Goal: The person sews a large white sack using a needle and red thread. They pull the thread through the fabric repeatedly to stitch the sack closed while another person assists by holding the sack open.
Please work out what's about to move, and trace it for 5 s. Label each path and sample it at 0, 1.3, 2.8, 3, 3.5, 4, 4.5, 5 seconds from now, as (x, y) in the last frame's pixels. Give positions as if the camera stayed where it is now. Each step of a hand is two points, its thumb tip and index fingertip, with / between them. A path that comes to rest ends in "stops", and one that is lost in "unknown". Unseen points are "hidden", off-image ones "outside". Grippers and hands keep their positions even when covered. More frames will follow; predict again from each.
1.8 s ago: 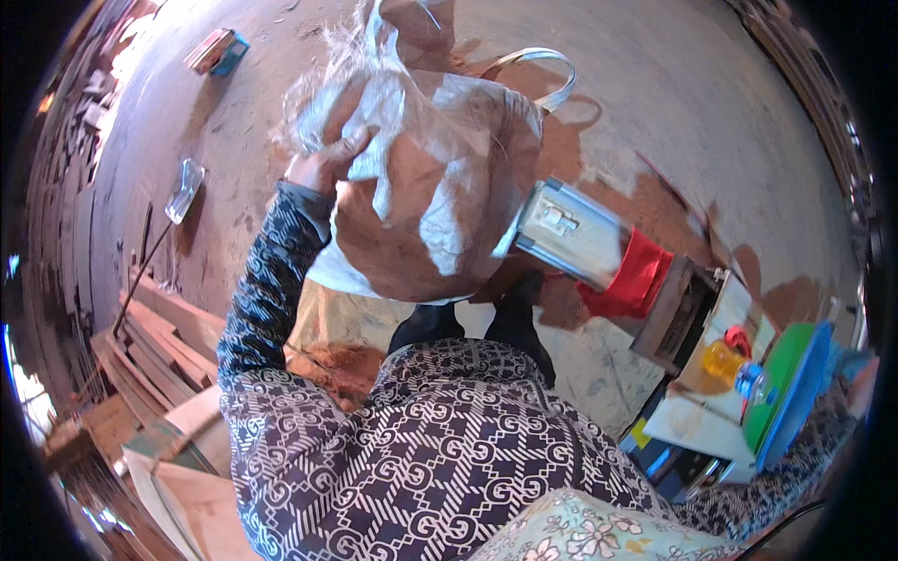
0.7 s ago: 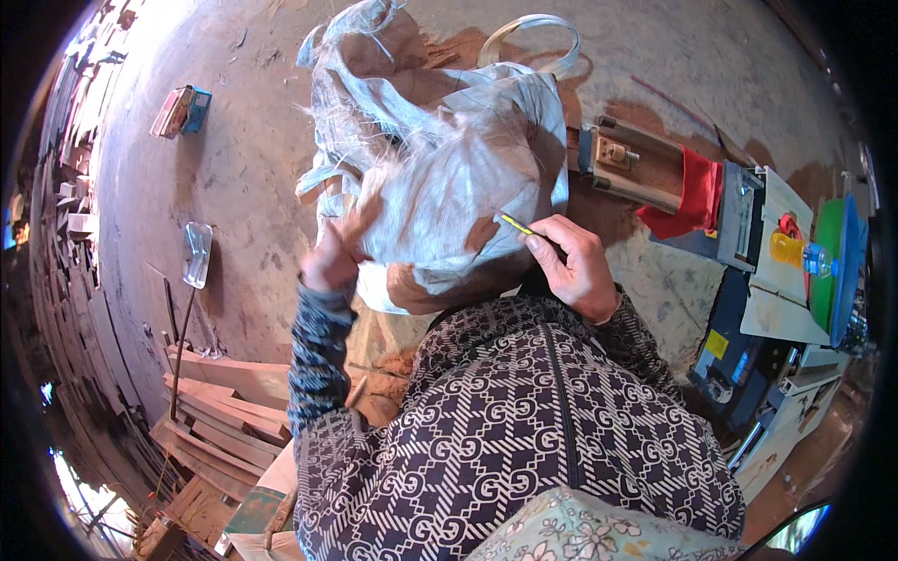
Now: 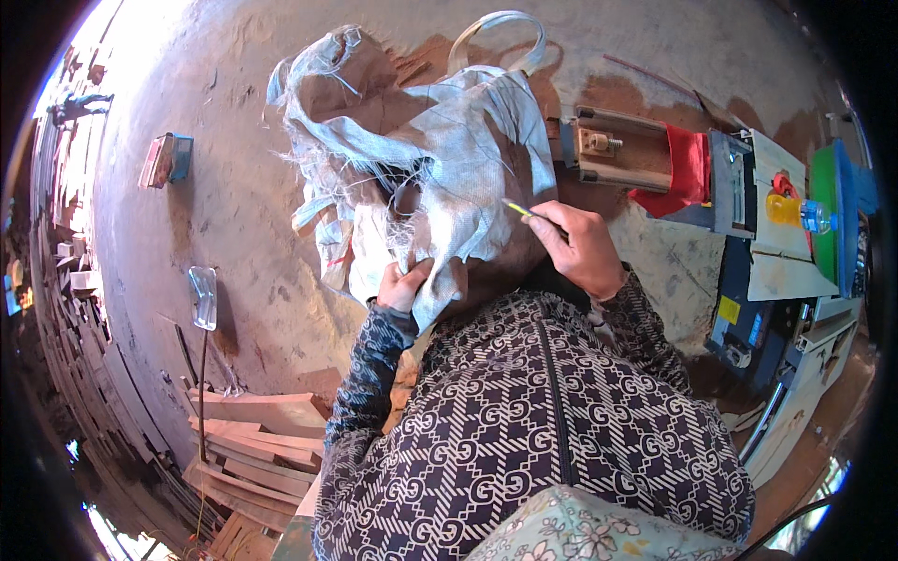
large white woven sack: (428, 175) (423, 193) (447, 166) (443, 151) (456, 149) (422, 172) (436, 176) (447, 173)
yellow and black pointed needle tool: (523, 212) (480, 250) hidden hidden hidden hidden (488, 239) hidden
left hand: (428, 264)/(434, 256) (440, 254)/(440, 243) (439, 236)/(446, 231) (431, 225)/(435, 228) (454, 210)/(453, 207) (475, 232)/(471, 232) (476, 233)/(474, 228) (460, 240)/(468, 233)
right hand: (537, 223)/(535, 216) (494, 254)/(498, 253) (494, 246)/(495, 239) (468, 240)/(471, 236) (472, 243)/(476, 238) (491, 260)/(495, 256) (489, 251)/(496, 255) (480, 253)/(481, 244)

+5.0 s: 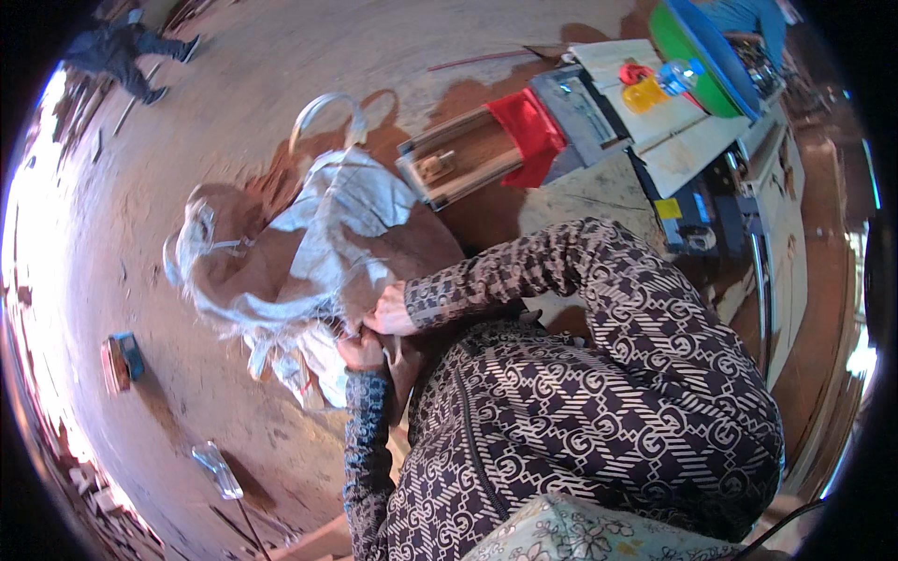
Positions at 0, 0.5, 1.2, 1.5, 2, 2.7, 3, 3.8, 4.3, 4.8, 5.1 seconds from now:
large white woven sack: (320, 273) (327, 266) (292, 299) (319, 317) (315, 326) (331, 314) (338, 311) (304, 321) stops
yellow and black pointed needle tool: hidden hidden (394, 300) (406, 296) (399, 302) hidden hidden hidden hidden hidden (370, 351)
red plastic string: (300, 396) (300, 396) (300, 396) (300, 396) (300, 396) (297, 382) (313, 384) (297, 378) (284, 371) (300, 370) (306, 366)
left hand: (367, 323)/(369, 313) (361, 320)/(364, 314) (381, 309)/(374, 306) (396, 307)/(393, 307) (392, 316)/(387, 310) (311, 407)/(306, 400) (311, 401)/(314, 401) (335, 350)/(339, 344) (292, 333)/(328, 336) (344, 368)/(345, 356) (354, 371)/(352, 356)
right hand: (386, 325)/(383, 316) (372, 325)/(376, 327) (393, 307)/(399, 300) (415, 297)/(419, 290) (400, 304)/(412, 301) (458, 317)/(451, 310) (477, 325)/(475, 314) (374, 345)/(377, 344) (361, 343)/(367, 340) (366, 356)/(368, 354) (377, 355)/(385, 353)

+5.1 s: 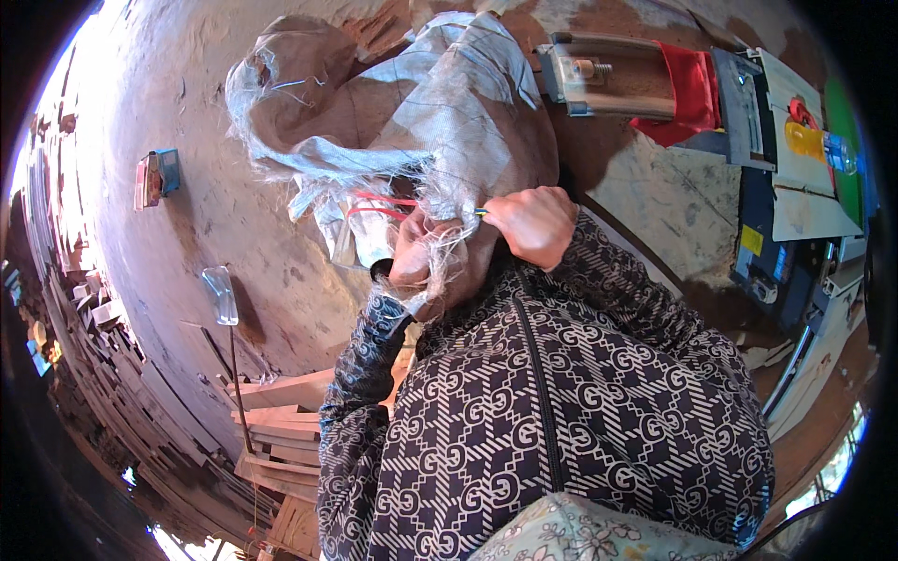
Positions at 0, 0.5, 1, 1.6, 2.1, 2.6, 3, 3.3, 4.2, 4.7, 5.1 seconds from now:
yellow and black pointed needle tool: (481, 212) (560, 220) (533, 186) (618, 142) (788, 161) (698, 199) (573, 249) (594, 245) (558, 261) (527, 167) (483, 158)
red plastic string: (382, 203) (376, 214) (382, 220) (493, 148) (606, 258) (601, 278) (515, 285) (507, 286) (486, 124) (470, 123) (467, 121)
left hand: (449, 229)/(449, 208) (419, 248)/(433, 231) (348, 216)/(349, 197) (515, 334)/(525, 310) (367, 353)/(383, 341) (188, 395)/(194, 375) (478, 307)/(470, 298) (402, 297)/(400, 311) (501, 265)/(515, 266) (282, 155)/(303, 153) (378, 222)/(391, 207)
right hand: (490, 221)/(501, 221) (577, 228)/(585, 229) (542, 206)/(545, 197) (617, 169)/(589, 181) (782, 172)/(778, 149) (781, 180)/(771, 168) (555, 294)/(538, 256) (569, 291)/(556, 287) (539, 268)/(526, 243) (507, 176)/(502, 160) (475, 172)/(472, 166)

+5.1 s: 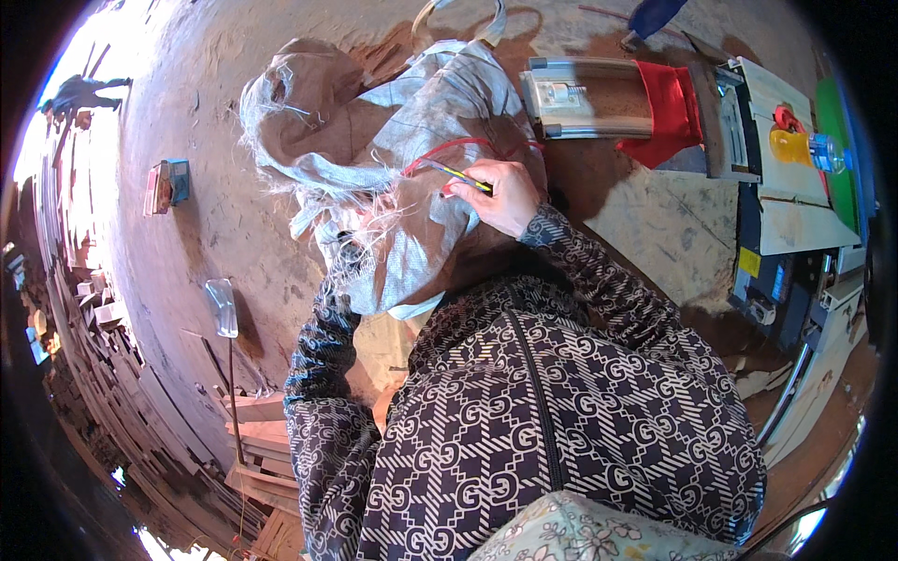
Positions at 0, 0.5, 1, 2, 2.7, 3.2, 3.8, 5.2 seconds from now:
yellow and black pointed needle tool: (463, 178) (457, 210) (433, 189) (423, 200) (433, 203) (377, 214) (458, 171) (459, 201)
red plastic string: (449, 144) (445, 146) (442, 147) (420, 167) (403, 170) (407, 164) (375, 193) (351, 256)
left hand: (372, 235)/(384, 223) (380, 248)/(389, 238) (395, 251)/(404, 243) (415, 259)/(422, 257) (418, 265)/(424, 266) (319, 267)/(325, 268) (374, 231)/(379, 206) (402, 224)/(401, 222)
right hand: (455, 189)/(454, 185) (462, 212)/(446, 198) (445, 198)/(453, 193) (442, 209)/(439, 194) (448, 206)/(447, 197) (404, 214)/(366, 210) (457, 189)/(447, 166) (446, 210)/(449, 200)

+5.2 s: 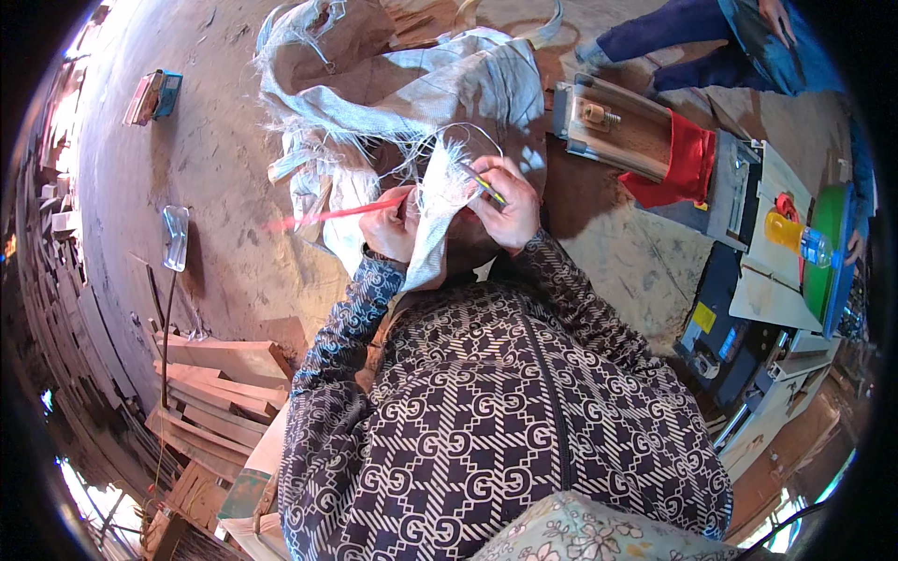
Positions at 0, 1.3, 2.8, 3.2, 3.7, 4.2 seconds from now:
large white woven sack: (410, 133) (405, 137) (389, 150) (378, 156) (382, 169) (384, 175)
yellow and black pointed needle tool: (484, 187) (525, 226) (410, 157) (392, 171) (417, 179) (421, 184)
red plastic string: (351, 212) (323, 162) (329, 218) (334, 217) (350, 209) (358, 206)
left hand: (416, 193)/(414, 190) (367, 180)/(372, 177) (359, 171)/(371, 175) (376, 180)/(374, 179) (398, 184)/(389, 176) (410, 194)/(390, 173)
right hand: (468, 192)/(474, 183) (511, 223)/(514, 213) (424, 160)/(430, 156) (419, 166)/(420, 162) (427, 182)/(436, 189) (436, 189)/(443, 184)

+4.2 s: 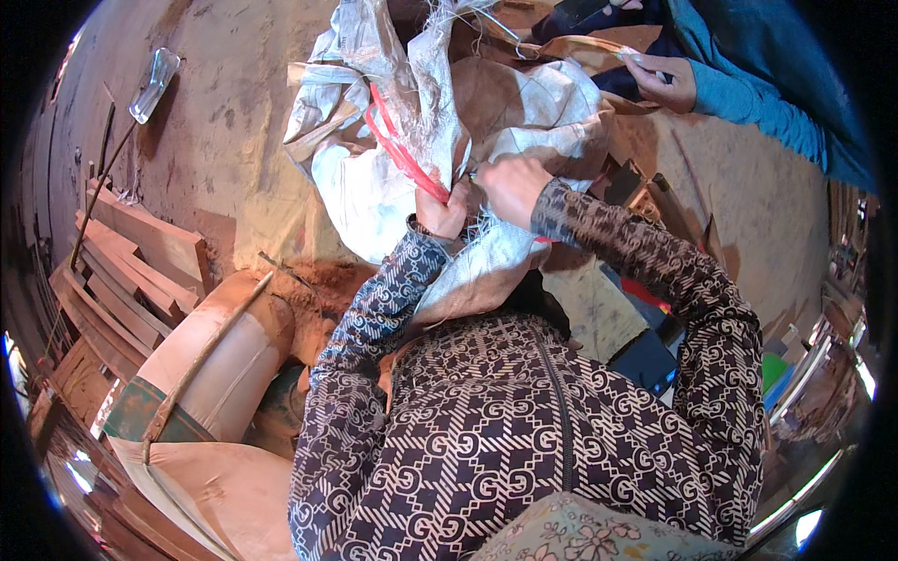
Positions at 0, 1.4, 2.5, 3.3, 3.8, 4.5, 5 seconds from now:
large white woven sack: (446, 147) (454, 160) (471, 161) (451, 158) (478, 131) (510, 126) (502, 122)
yellow and black pointed needle tool: (471, 174) (545, 221) (593, 178) (512, 196) (555, 201) (561, 223) (572, 226)
red plastic string: (407, 161) (383, 185) (502, 233) (456, 229) (505, 219) (531, 221) (522, 212)
left hand: (462, 179)/(456, 150) (449, 187)/(446, 183) (436, 264)/(448, 266) (393, 184)/(398, 177) (460, 164)/(473, 164) (515, 153)/(520, 149) (483, 136)/(490, 134)
right hand: (484, 187)/(491, 186) (562, 229)/(569, 240) (574, 185)/(553, 188) (498, 202)/(490, 201) (538, 200)/(533, 197) (547, 216)/(545, 215) (562, 221)/(555, 216)

